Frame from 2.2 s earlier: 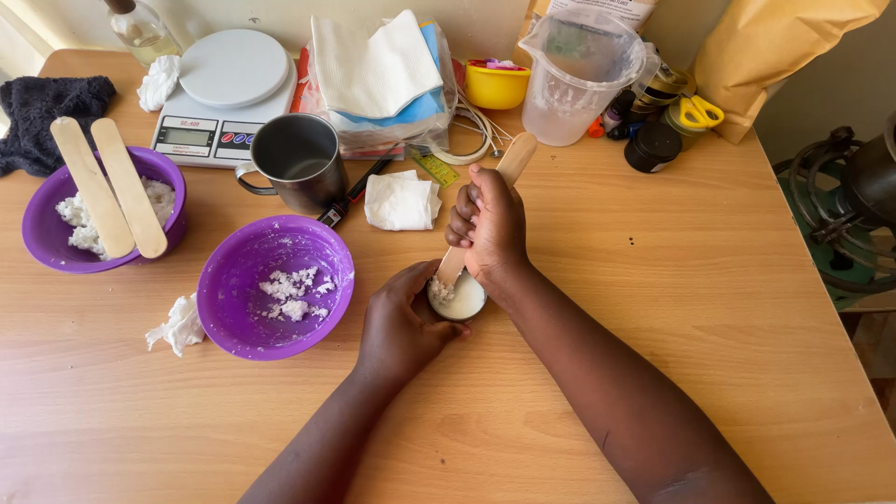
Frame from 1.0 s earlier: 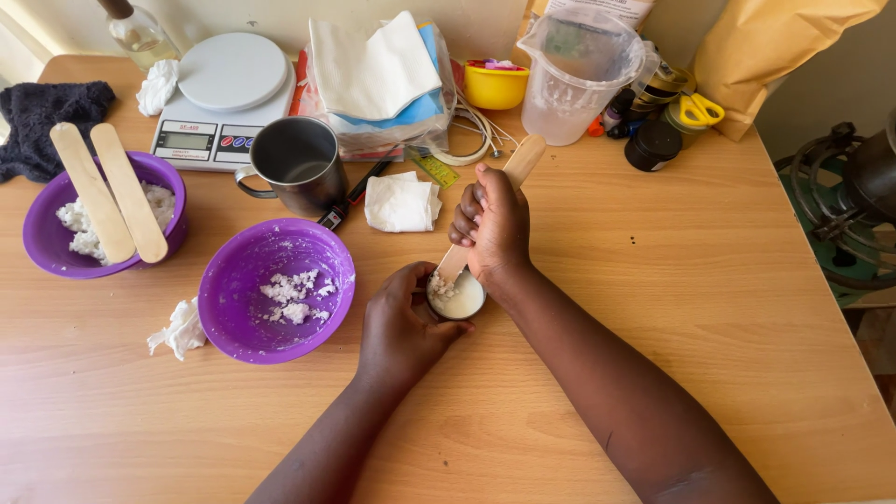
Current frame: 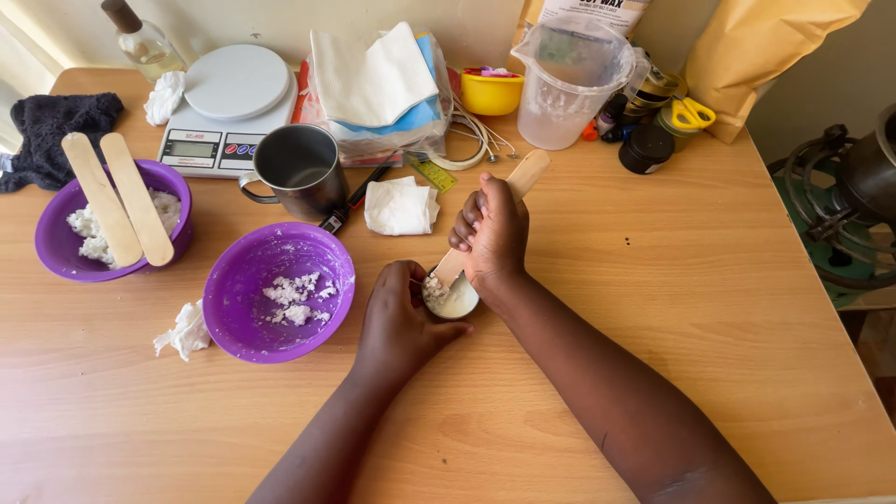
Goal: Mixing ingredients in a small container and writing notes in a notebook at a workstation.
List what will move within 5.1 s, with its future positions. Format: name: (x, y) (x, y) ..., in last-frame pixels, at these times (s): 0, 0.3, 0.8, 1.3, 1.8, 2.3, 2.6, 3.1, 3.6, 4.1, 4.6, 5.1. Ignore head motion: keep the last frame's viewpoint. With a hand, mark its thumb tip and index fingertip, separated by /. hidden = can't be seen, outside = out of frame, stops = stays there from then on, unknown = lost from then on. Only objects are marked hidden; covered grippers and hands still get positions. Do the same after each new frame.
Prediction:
wooden craft stick: (489, 220) (486, 219) (462, 228) (485, 220) (455, 231) (488, 222) (479, 218) (470, 223) (484, 223) (479, 224) stops
small metal tin of white wax: (449, 293) (451, 294) (463, 312) (449, 299) (459, 312) (448, 295) (449, 297) (458, 305) (453, 298) stops
left hand: (464, 329)/(423, 277) (467, 329)/(429, 276) (457, 344)/(455, 285) (465, 329)/(429, 277) (456, 349)/(454, 288) (464, 327)/(428, 273) (463, 331)/(431, 274) (461, 342)/(452, 279) (436, 323)/(422, 260) (473, 330)/(432, 275) stops
right hand: (478, 175)/(489, 211) (473, 174)/(486, 209) (434, 188)/(462, 220) (469, 178)/(485, 212) (426, 190)/(453, 221) (477, 178)/(488, 214) (464, 173)/(480, 210) (449, 182)/(470, 214) (471, 176)/(488, 211) (465, 179)/(480, 213) stops

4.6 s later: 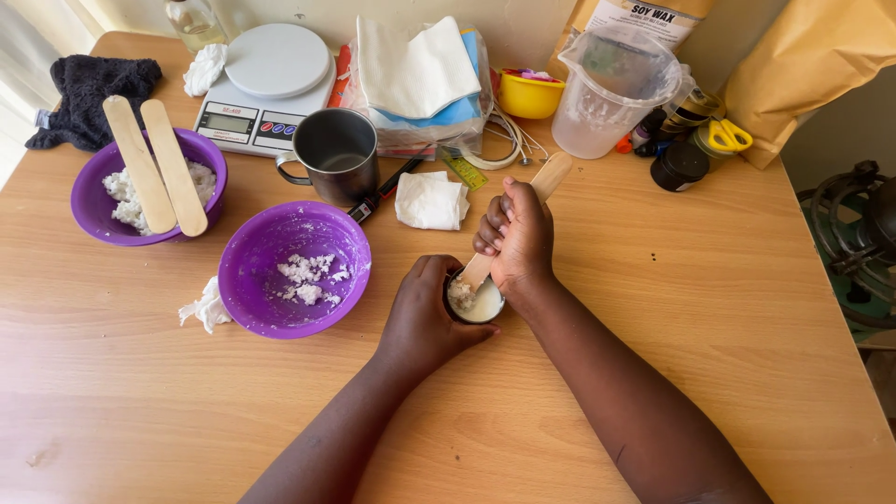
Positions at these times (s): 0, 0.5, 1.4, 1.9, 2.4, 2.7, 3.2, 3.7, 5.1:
wooden craft stick: (514, 224) (512, 224) (512, 223) (513, 219) (512, 219) (501, 219) (495, 225) (542, 206) (516, 213)
right hand: (502, 178)/(514, 214) (502, 178)/(514, 214) (502, 178)/(513, 213) (501, 177)/(514, 212) (500, 177)/(511, 212) (488, 178)/(506, 212) (471, 187)/(496, 218) (536, 163)/(542, 200) (501, 171)/(515, 209)

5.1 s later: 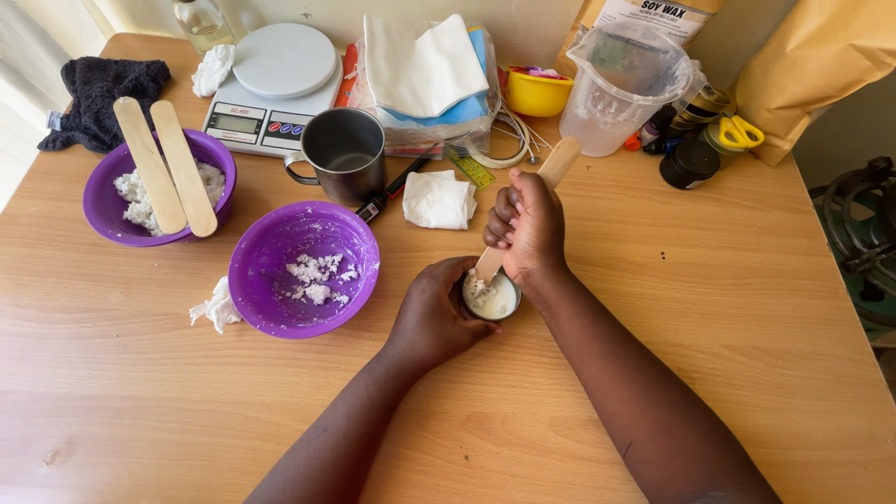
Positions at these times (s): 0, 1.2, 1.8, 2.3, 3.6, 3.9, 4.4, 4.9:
wooden craft stick: (525, 213) (550, 214) (536, 209) (512, 221) (354, 262) (347, 266) (335, 280) (361, 268)
small metal tin of white wax: (490, 294) (490, 288) (489, 290) (494, 303) (264, 229) stops
left hand: (496, 329)/(483, 266) (503, 323)/(478, 263) (492, 325)/(481, 263) (492, 339)/(490, 277) (261, 259)/(250, 191) (260, 255)/(238, 199) (253, 248)/(226, 210) (270, 243)/(253, 225)
right hand: (510, 171)/(525, 208) (539, 172)/(540, 213) (526, 169)/(535, 209) (498, 189)/(519, 225) (318, 247)/(314, 244) (319, 235)/(308, 244) (296, 255)/(297, 269) (315, 237)/(311, 260)

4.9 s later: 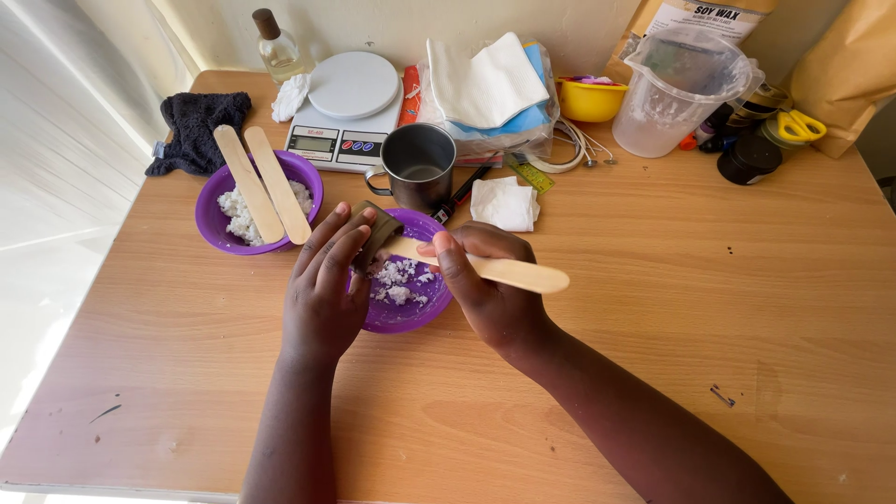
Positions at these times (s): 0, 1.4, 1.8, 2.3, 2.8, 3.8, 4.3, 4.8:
wooden craft stick: (473, 262) (449, 273) (488, 243) (478, 258) (483, 280) (474, 265) (486, 242) (489, 235)
small metal tin of white wax: (370, 235) (363, 232) (351, 233) (355, 244) (342, 247) (372, 236) (366, 232) (353, 227)
left hand: (377, 245)/(367, 229) (354, 240)/(366, 227) (351, 247)/(332, 213) (381, 266)/(328, 203) (370, 272)/(316, 211) (376, 249)/(389, 238) (371, 245)/(384, 241) (363, 243)/(372, 236)
right hand: (437, 234)/(424, 258) (417, 260)/(419, 278) (457, 219)/(447, 248) (487, 236)/(452, 243) (477, 266)/(450, 276) (441, 237)/(431, 259) (469, 213)/(447, 242) (481, 201)/(456, 236)

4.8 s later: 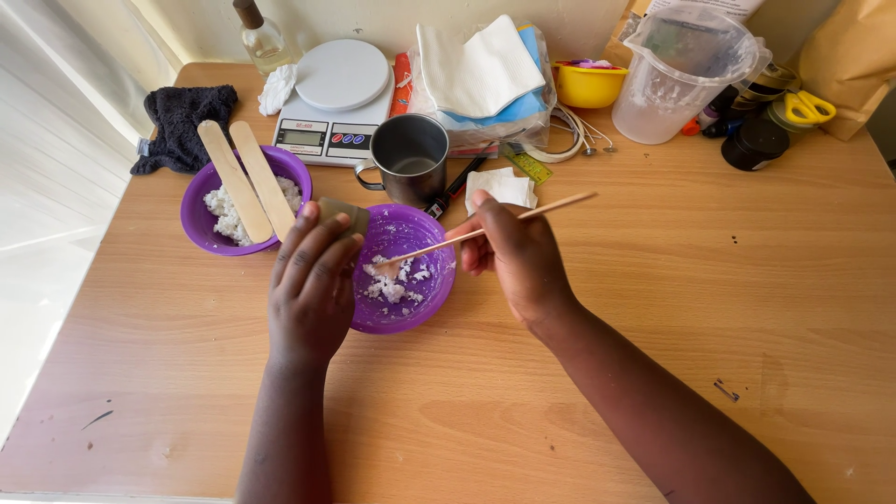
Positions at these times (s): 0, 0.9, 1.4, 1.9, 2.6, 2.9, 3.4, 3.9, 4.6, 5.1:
wooden craft stick: (484, 231) (488, 260) (500, 249) (476, 261) (489, 256) (481, 247) (508, 285) (559, 252) (759, 156) (683, 201)
small metal tin of white wax: (342, 225) (357, 237) (351, 238) (345, 234) (354, 238) (357, 239) (351, 236) (346, 235) (548, 268) (594, 279)
left hand: (352, 242)/(362, 235) (374, 257)/(340, 209) (349, 244)/(361, 226) (345, 239)/(350, 229) (354, 247)/(357, 225) (358, 246)/(348, 228) (354, 249)/(346, 223) (347, 249)/(334, 218) (563, 298)/(534, 242) (582, 312)/(583, 245)
right hand: (476, 196)/(451, 233) (483, 237)/(453, 257) (481, 218)/(461, 250) (447, 229)/(442, 262) (474, 226)/(450, 251) (461, 220)/(451, 255) (470, 283)/(484, 288) (531, 241)/(518, 254) (842, 99)/(759, 133) (695, 140)/(653, 183)

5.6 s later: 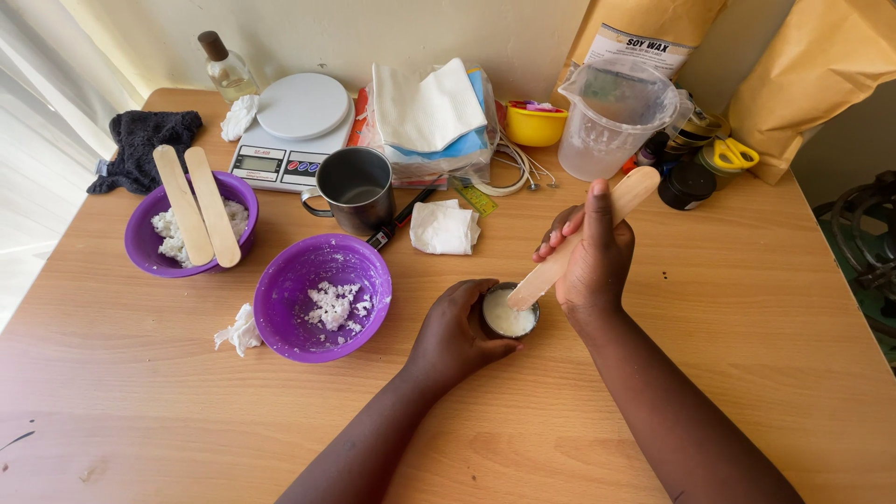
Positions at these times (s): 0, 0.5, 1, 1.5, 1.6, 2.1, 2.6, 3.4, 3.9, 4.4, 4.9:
wooden craft stick: (582, 238) (555, 236) (566, 233) (583, 230) (579, 230) (587, 228) (589, 235) (559, 241) stops
left hand: (518, 347)/(493, 280) (516, 351)/(494, 285) (512, 339)/(486, 262) (472, 284)/(472, 259) (503, 313)/(474, 262) (507, 322)/(490, 267) (485, 330)/(499, 276) (511, 345)/(483, 289) stops
right hand: (601, 183)/(567, 229) (547, 182)/(540, 232) (561, 182)/(551, 228) (579, 176)/(568, 227) (576, 178)/(565, 228) (584, 175)/(571, 226) (581, 187)/(571, 242) (556, 187)/(545, 234) stops

